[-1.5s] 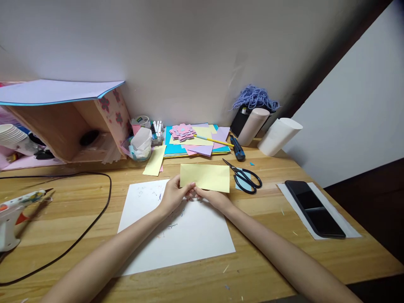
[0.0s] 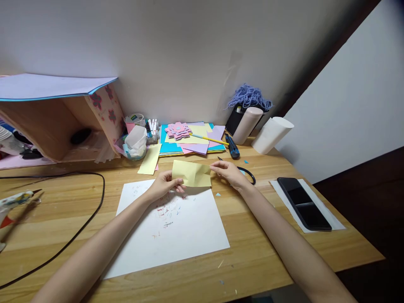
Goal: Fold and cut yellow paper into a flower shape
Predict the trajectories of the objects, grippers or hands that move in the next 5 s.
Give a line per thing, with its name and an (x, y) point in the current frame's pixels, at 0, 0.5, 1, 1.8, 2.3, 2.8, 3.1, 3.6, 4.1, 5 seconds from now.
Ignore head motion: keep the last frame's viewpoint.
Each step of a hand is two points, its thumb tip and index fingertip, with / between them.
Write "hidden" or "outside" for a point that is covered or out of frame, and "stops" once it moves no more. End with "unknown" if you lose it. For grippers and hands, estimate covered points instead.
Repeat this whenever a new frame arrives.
yellow square paper sheet: (192, 174) (178, 195) (180, 190) (190, 171) (195, 176) (195, 181) (195, 182) (192, 179) (191, 184) (193, 183)
left hand: (184, 179)/(184, 180) (171, 184)/(175, 182) (164, 192)/(167, 192) (182, 177)/(180, 172) (185, 180)/(184, 175) (181, 176)/(184, 175) (177, 174)/(183, 180) (182, 178)/(185, 176) (176, 174)/(181, 180) (177, 175)/(186, 182)
right hand: (211, 168)/(210, 167) (201, 186)/(199, 187) (204, 187)/(203, 187) (216, 172)/(214, 170) (204, 180)/(205, 176) (202, 189)/(189, 184) (205, 192)/(186, 183) (204, 182)/(202, 175) (199, 199)/(182, 188) (199, 200)/(187, 194)

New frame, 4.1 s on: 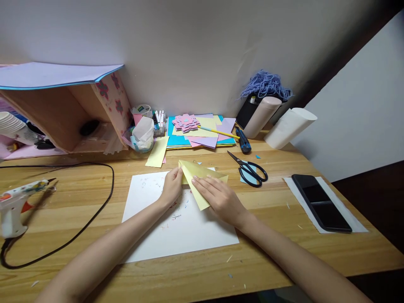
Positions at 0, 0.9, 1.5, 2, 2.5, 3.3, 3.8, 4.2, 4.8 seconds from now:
yellow square paper sheet: (200, 178) (202, 177) (199, 172) (191, 184) (198, 177) (199, 176) (201, 175) (207, 183) (199, 183)
left hand: (184, 167)/(190, 173) (186, 168)/(194, 175) (187, 167)/(190, 172) (186, 167)/(189, 173) (191, 172)/(191, 180) (202, 185)/(201, 176) (206, 190)/(204, 180) (207, 194)/(207, 190) (194, 173)/(190, 187)
right hand: (208, 194)/(191, 182) (207, 195)/(195, 188) (213, 179)/(228, 162) (206, 194)/(205, 181) (205, 188)/(209, 183) (205, 185)/(211, 166) (205, 182)/(206, 178) (213, 173)/(211, 182) (208, 187)/(204, 187)

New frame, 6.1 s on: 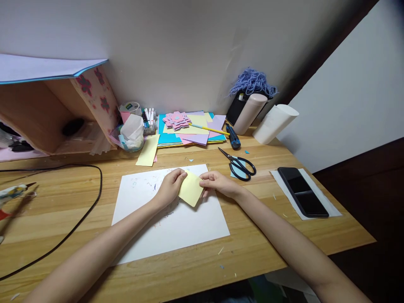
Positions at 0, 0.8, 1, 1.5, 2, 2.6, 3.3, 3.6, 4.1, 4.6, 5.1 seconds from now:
yellow square paper sheet: (191, 189) (189, 190) (189, 188) (189, 183) (190, 179) (189, 181) (191, 197) stops
left hand: (187, 173)/(185, 182) (187, 173)/(185, 181) (186, 172)/(185, 179) (190, 183)/(193, 178) (188, 179)/(191, 172) (188, 178)/(192, 177) (191, 182)/(189, 192) (191, 182)/(192, 192) stops
right hand: (200, 184)/(195, 188) (198, 186)/(199, 188) (197, 183)/(198, 184) (198, 179)/(197, 180) (195, 186)/(197, 178) (197, 177)/(198, 180) (194, 180)/(190, 175) (194, 180)/(190, 178) (196, 184)/(190, 184) (194, 183)/(192, 181) (198, 184)/(192, 183)

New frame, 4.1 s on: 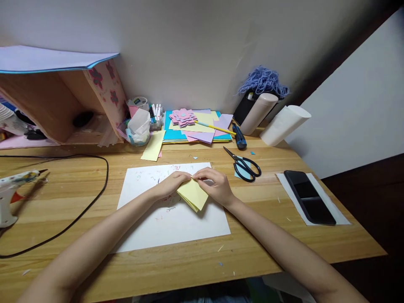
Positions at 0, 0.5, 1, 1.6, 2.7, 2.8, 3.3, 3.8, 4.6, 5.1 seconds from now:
yellow square paper sheet: (193, 194) (196, 195) (195, 196) (199, 195) (199, 200) (198, 201) (196, 198) (195, 198) (194, 189) (198, 172)
left hand: (192, 176)/(193, 186) (195, 177)/(194, 188) (194, 178)/(196, 188) (197, 180)/(200, 185) (195, 182)/(195, 188) (196, 183)/(195, 187) (193, 181)/(193, 185) (197, 181)/(196, 183) (192, 171)/(191, 175) (200, 186)/(198, 162)
right hand: (200, 180)/(193, 180) (197, 179)/(195, 177) (201, 180)/(195, 180) (200, 178)/(201, 179) (199, 181)/(201, 184) (199, 183)/(200, 185) (200, 182)/(199, 183) (201, 183)/(199, 185) (200, 180)/(200, 180) (206, 172)/(211, 178)

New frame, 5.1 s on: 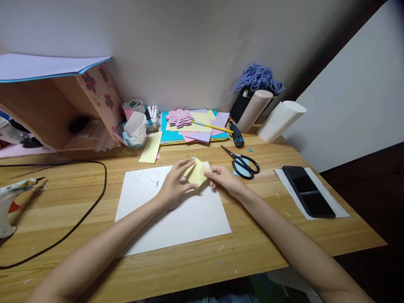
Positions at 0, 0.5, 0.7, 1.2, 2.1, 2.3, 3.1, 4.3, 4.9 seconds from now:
yellow square paper sheet: (196, 173) (200, 181) (197, 178) (196, 174) (196, 168) (197, 169) (197, 174) (194, 167) (194, 167)
left hand: (199, 186)/(196, 162) (194, 178)/(198, 170) (185, 169)/(188, 177) (184, 168)/(186, 170) (184, 171)/(191, 168) (185, 169)/(190, 165) (192, 177)/(196, 168) (187, 174)/(192, 171) (190, 177)/(197, 171)
right hand: (204, 172)/(209, 178) (205, 172)/(215, 177) (205, 177)/(218, 177) (208, 172)/(207, 170) (210, 168)/(206, 162) (208, 170)/(202, 166) (200, 178)/(195, 169) (202, 179)/(199, 170) (201, 178)/(198, 176)

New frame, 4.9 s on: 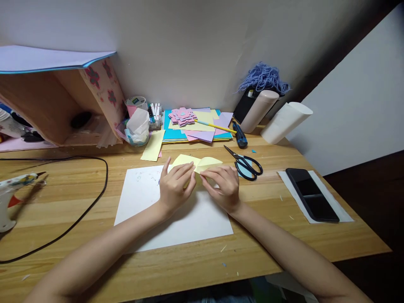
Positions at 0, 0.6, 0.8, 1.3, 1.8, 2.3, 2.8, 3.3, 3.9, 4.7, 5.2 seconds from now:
yellow square paper sheet: (198, 166) (201, 166) (201, 167) (199, 161) (199, 161) (198, 160) (197, 157) (201, 177) (203, 175) (199, 178) (201, 187)
left hand: (193, 177)/(200, 170) (198, 180)/(204, 173) (198, 180)/(204, 173) (195, 175)/(202, 170) (193, 173)/(202, 169) (190, 171)/(200, 166) (187, 163)/(193, 162) (194, 163)/(190, 142) (205, 192)/(214, 171) (200, 176)/(202, 169) (198, 174)/(202, 175)
right hand: (205, 177)/(202, 175) (203, 177)/(202, 176) (203, 176)/(202, 175) (207, 173)/(207, 174) (207, 174)/(206, 171) (212, 172)/(212, 172) (209, 171)/(210, 161) (217, 167)/(211, 166) (217, 162)/(211, 160) (209, 173)/(217, 164) (208, 174)/(207, 173)

